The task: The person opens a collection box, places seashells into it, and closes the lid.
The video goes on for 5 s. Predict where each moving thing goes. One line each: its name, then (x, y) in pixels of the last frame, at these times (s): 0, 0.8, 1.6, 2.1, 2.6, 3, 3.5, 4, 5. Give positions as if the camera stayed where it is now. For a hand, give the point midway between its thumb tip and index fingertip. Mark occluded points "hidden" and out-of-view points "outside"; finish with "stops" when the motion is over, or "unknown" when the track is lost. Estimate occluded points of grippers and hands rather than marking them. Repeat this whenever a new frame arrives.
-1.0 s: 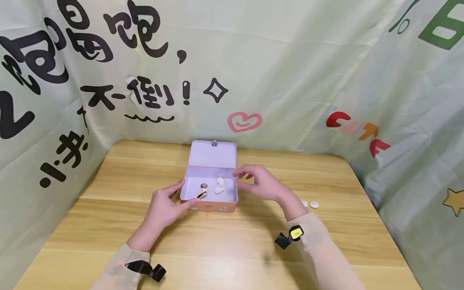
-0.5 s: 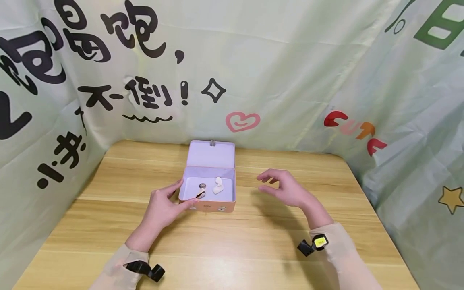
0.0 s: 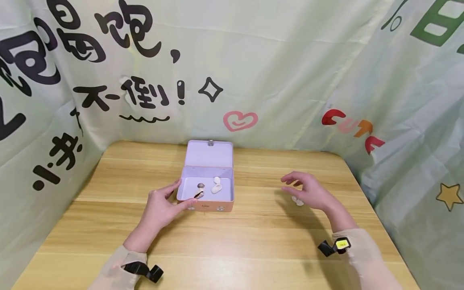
white oval seashell: (299, 203) (300, 201) (301, 192) (296, 187) (276, 178) (261, 172) (244, 171) (224, 171) (206, 180)
right hand: (288, 185) (304, 200) (304, 194) (298, 189) (278, 179) (263, 175) (245, 174) (225, 175) (208, 184)

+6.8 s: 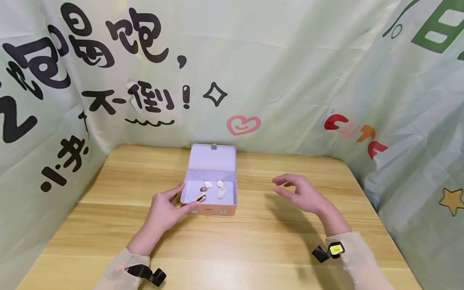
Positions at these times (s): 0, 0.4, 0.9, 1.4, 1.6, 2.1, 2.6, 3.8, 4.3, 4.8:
small white seashell: (297, 203) (297, 203) (297, 203) (297, 203) (297, 202) (298, 199) (294, 190) (260, 177) (246, 176) (229, 178)
right hand: (279, 187) (295, 191) (301, 198) (301, 202) (301, 203) (303, 200) (299, 191) (264, 179) (250, 178) (232, 181)

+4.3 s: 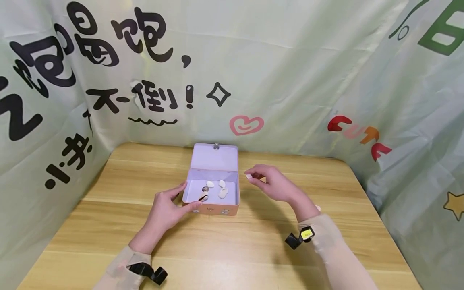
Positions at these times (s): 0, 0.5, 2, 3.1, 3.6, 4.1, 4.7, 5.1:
small white seashell: (249, 176) (232, 178) (210, 193) stops
round white seashell: (318, 208) (318, 208) (318, 208) hidden hidden (316, 207) (315, 206) (313, 199)
right hand: (252, 179) (234, 182) (222, 184) (290, 192) (310, 200) (321, 207) (317, 207) (315, 200)

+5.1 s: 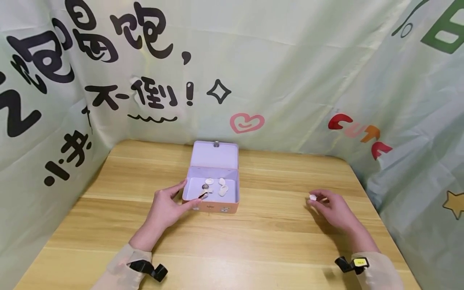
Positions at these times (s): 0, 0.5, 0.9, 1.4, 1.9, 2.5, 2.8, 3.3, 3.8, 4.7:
round white seashell: (312, 197) (296, 188) (279, 184) (260, 177) (236, 176) (221, 176) (215, 180) (215, 185) stops
left hand: (198, 191) (198, 191) (198, 191) (198, 191) (198, 191) (198, 191) (198, 191) (198, 191) (198, 190) (192, 154)
right hand: (315, 198) (298, 189) (281, 185) (262, 180) (238, 180) (222, 181) (217, 184) (217, 185) (225, 179) (247, 160)

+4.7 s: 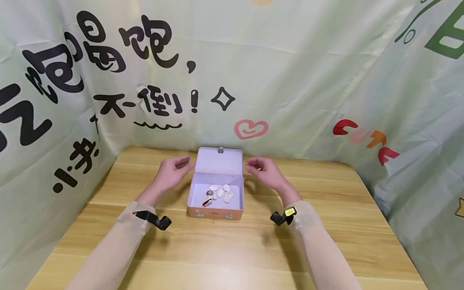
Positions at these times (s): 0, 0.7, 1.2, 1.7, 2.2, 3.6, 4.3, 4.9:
pink tin box's hinged lid: (219, 161) (219, 161) (219, 161) (219, 158) (219, 157) (218, 163) (218, 172) (218, 176)
left hand: (196, 160) (200, 158) (202, 158) (203, 157) (203, 154) (200, 161) (201, 170) (198, 173)
right hand: (251, 167) (248, 166) (247, 167) (247, 166) (248, 165) (250, 170) (250, 176) (252, 181)

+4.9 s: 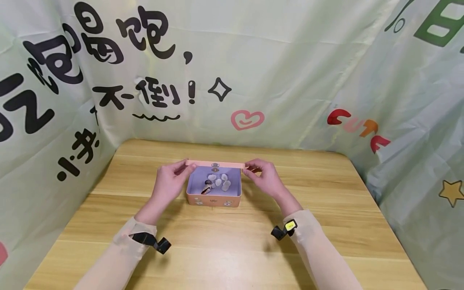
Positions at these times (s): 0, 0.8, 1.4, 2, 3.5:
pink tin box's hinged lid: (215, 164) (215, 167) (215, 170) (215, 174) (215, 179)
left hand: (197, 162) (196, 167) (197, 170) (198, 176) (199, 187)
right hand: (249, 169) (223, 186) (218, 189) (217, 196) (219, 209)

